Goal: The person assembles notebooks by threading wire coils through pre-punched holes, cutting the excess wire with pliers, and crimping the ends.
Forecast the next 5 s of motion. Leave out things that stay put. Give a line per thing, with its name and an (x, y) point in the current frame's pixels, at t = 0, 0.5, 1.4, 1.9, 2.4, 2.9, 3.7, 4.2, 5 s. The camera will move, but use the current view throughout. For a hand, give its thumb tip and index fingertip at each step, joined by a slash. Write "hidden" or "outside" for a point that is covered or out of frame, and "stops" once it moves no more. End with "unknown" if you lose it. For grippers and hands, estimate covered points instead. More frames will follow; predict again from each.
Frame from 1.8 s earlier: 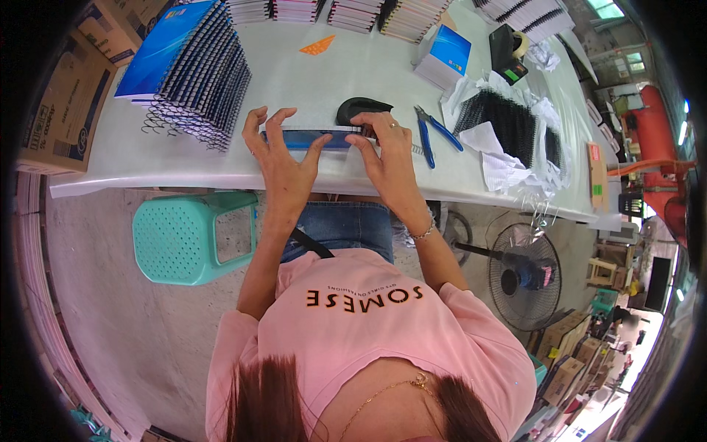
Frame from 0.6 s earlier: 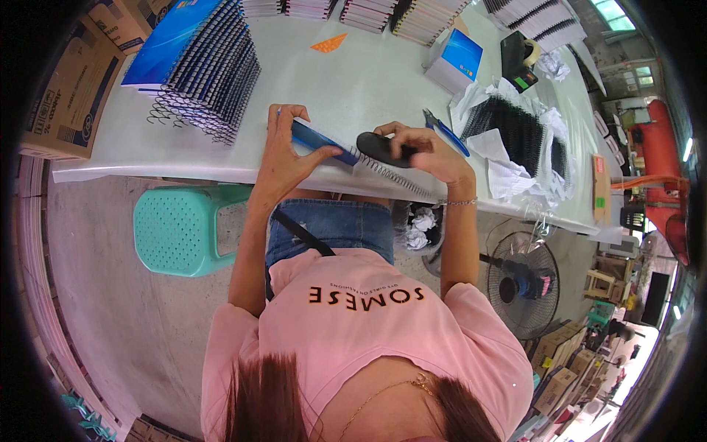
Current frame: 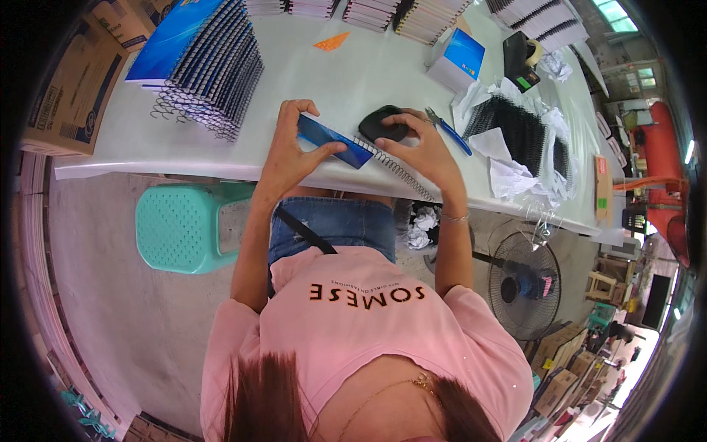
small blue notebook: (334, 141) (333, 144) (341, 147) (343, 150) (350, 149) (347, 149) (346, 150) (353, 143) (350, 142)
black wire coil: (394, 168) (392, 164) (391, 167) (379, 168) (397, 170) (394, 173) (394, 179) (389, 135) (396, 137)
black oval rubber pad: (383, 124) (377, 137) (376, 138) (371, 140) (378, 135) (366, 135) (365, 139) (409, 111) (400, 107)
left hand: (342, 149)/(313, 113) (339, 150)/(313, 115) (344, 153)/(323, 110) (344, 154)/(328, 114) (343, 151)/(330, 119) stops
right hand: (383, 144)/(385, 132) (383, 156)/(383, 147) (382, 149)/(386, 139) (377, 156)/(379, 146) (397, 132)/(387, 139) (370, 147)/(379, 144) (366, 140)/(378, 137) (369, 131)/(377, 109) (356, 137)/(358, 127)

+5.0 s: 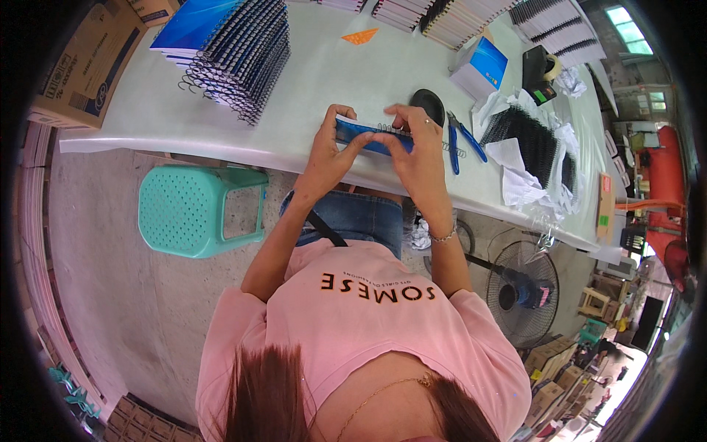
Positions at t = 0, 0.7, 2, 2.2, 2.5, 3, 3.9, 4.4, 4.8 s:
small blue notebook: (373, 137) (372, 137) (370, 150) (376, 146) (370, 150) (376, 149) (372, 151) (376, 148) (387, 138)
black wire coil: (421, 137) (419, 138) (389, 163) (404, 161) (386, 166) (404, 157) (390, 164) (395, 146) (402, 130)
black oval rubber pad: (428, 108) (428, 108) (388, 131) (390, 126) (380, 130) (396, 117) (379, 129) (379, 116) (419, 78)
left hand: (372, 136)/(352, 117) (368, 136)/(355, 118) (355, 133)/(355, 116) (355, 132)/(356, 114) (354, 135)/(359, 112) (357, 134)/(362, 108) (359, 138)/(365, 104) (358, 134)/(363, 98) (365, 127)/(366, 96)
right hand: (381, 133)/(383, 123) (377, 132)/(379, 126) (401, 140)/(394, 138) (404, 141)/(397, 130) (385, 147)/(386, 133) (408, 129)/(398, 123) (385, 146)/(380, 135) (386, 128)/(382, 123) (402, 95)/(417, 76)

